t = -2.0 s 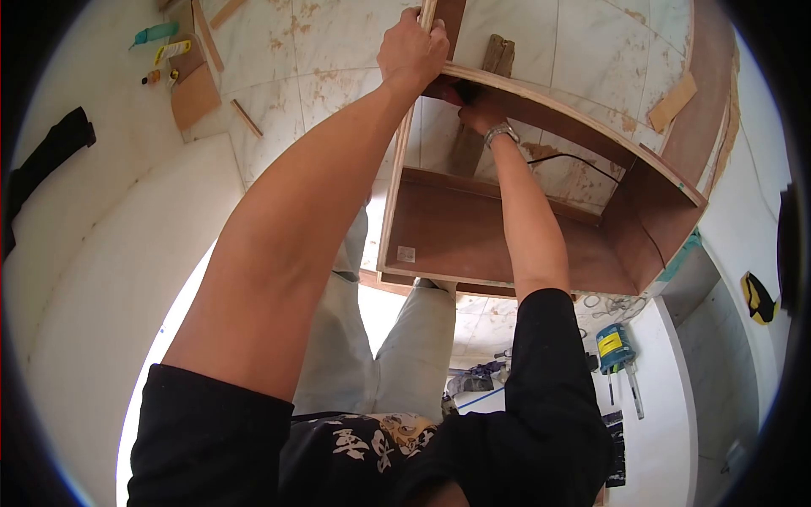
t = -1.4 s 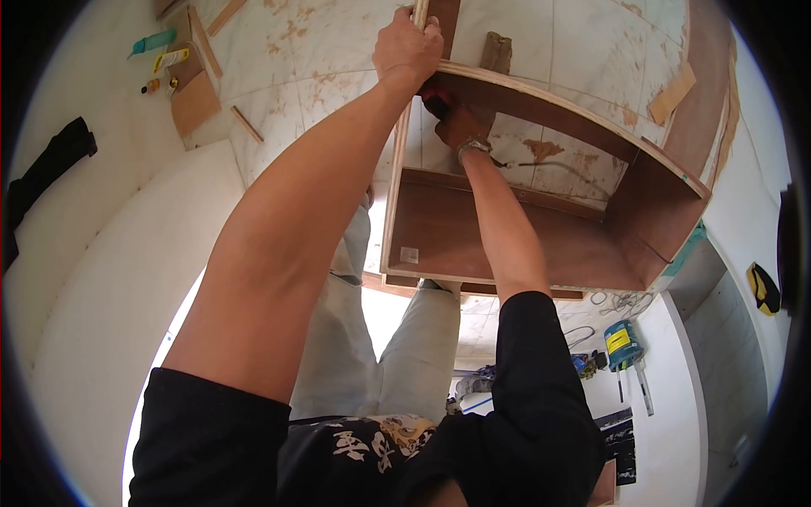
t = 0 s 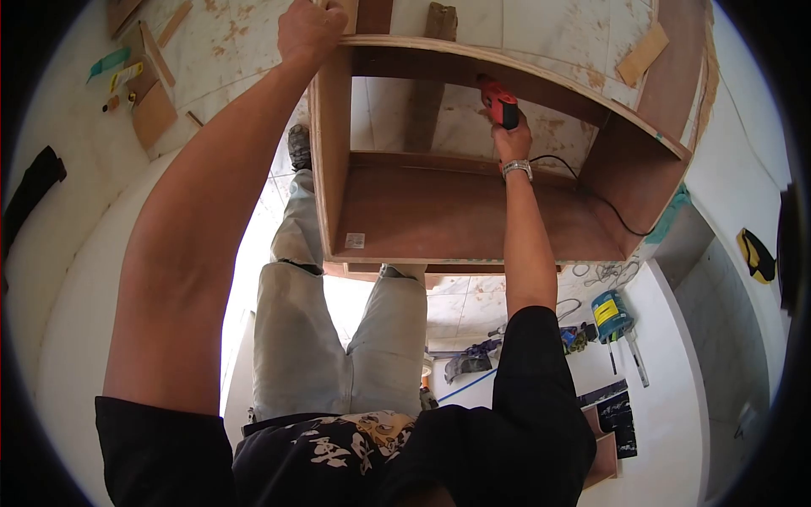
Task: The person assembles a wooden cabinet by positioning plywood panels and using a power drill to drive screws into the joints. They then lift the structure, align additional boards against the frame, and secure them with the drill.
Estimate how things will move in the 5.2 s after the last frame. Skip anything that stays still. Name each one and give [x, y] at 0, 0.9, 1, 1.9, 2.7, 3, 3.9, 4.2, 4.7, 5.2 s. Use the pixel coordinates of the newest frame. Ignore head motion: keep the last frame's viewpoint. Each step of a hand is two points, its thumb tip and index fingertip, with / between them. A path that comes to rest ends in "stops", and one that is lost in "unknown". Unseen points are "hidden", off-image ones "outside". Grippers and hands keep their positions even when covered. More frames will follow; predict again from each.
red corded power drill: [501, 105] [505, 93] [504, 94] [500, 93] [498, 93] [503, 89] [491, 86] [504, 95] [502, 83] [479, 88]
plywood cabinet frame: [469, 177] [467, 170] [468, 168] [479, 173] [461, 164] [460, 163] [450, 161] [453, 165] [455, 168] [449, 162]
right hand: [500, 124]/[509, 107] [503, 115]/[509, 104] [504, 114]/[512, 99] [502, 112]/[511, 91] [488, 110]/[505, 95] [500, 110]/[510, 93] [493, 106]/[503, 84] [501, 113]/[504, 106] [501, 97]/[505, 93] [479, 102]/[489, 92]

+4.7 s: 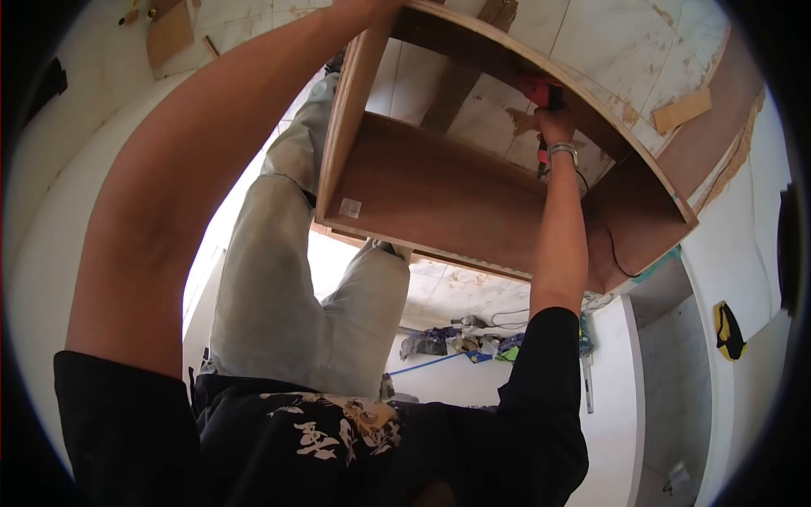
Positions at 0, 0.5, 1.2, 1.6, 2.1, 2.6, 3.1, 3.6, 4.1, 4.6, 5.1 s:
red corded power drill: [544, 95] [519, 91] [554, 213] [540, 223] [527, 251] [525, 228] [530, 221] [551, 190] [543, 236] [545, 133] [541, 107]
plywood cabinet frame: [482, 171] [478, 165] [470, 166] [457, 169] [396, 168] [390, 149] [383, 149] [412, 183] [401, 182] [402, 167] [396, 157]
left hand: outside outside [373, 90]/[368, 68] [342, 115]/[344, 96] [243, 129]/[251, 113] [223, 115]/[228, 103] [212, 110]/[212, 93] [409, 42]/outside [383, 38]/[404, 25] [374, 45]/[391, 25] [373, 45]/[387, 28]
right hand: [538, 108]/[543, 105] [514, 105]/[527, 99] [529, 238]/[540, 227] [514, 257]/[538, 237] [496, 282]/[511, 263] [495, 258]/[510, 246] [500, 247]/[516, 234] [533, 210]/[539, 202] [515, 259]/[532, 246] [534, 160]/[557, 141] [529, 130]/[537, 121]

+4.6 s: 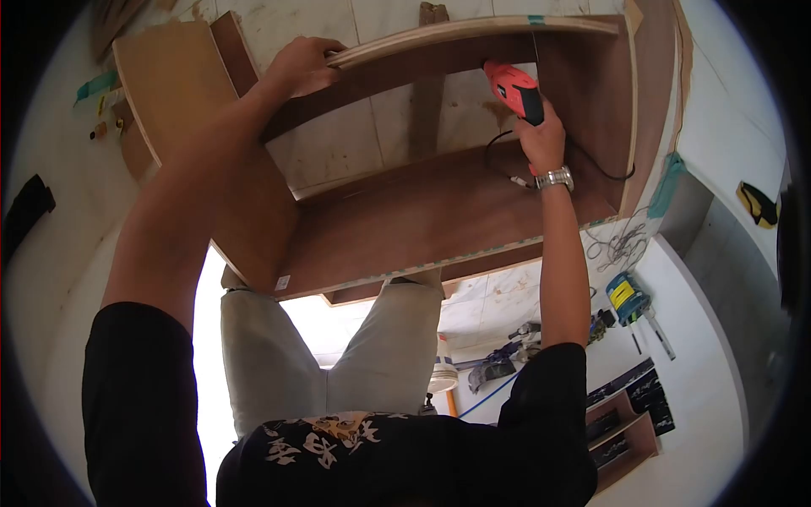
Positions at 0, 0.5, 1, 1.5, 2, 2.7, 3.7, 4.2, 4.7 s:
red corded power drill: [517, 93] [502, 76] [499, 70] [501, 70] [496, 64] [490, 61] [481, 61] [492, 59] [488, 59]
plywood cabinet frame: [403, 175] [394, 169] [390, 167] [393, 165] [399, 163] [405, 163] [398, 161] [394, 160] [391, 160]
right hand: [519, 121]/[530, 96] [502, 100]/[505, 91] [499, 92]/[502, 84] [504, 93]/[505, 87] [508, 83]/[511, 69] [501, 79]/[506, 63] [487, 79]/[492, 66] [497, 76]/[501, 78] [494, 69]/[500, 71]

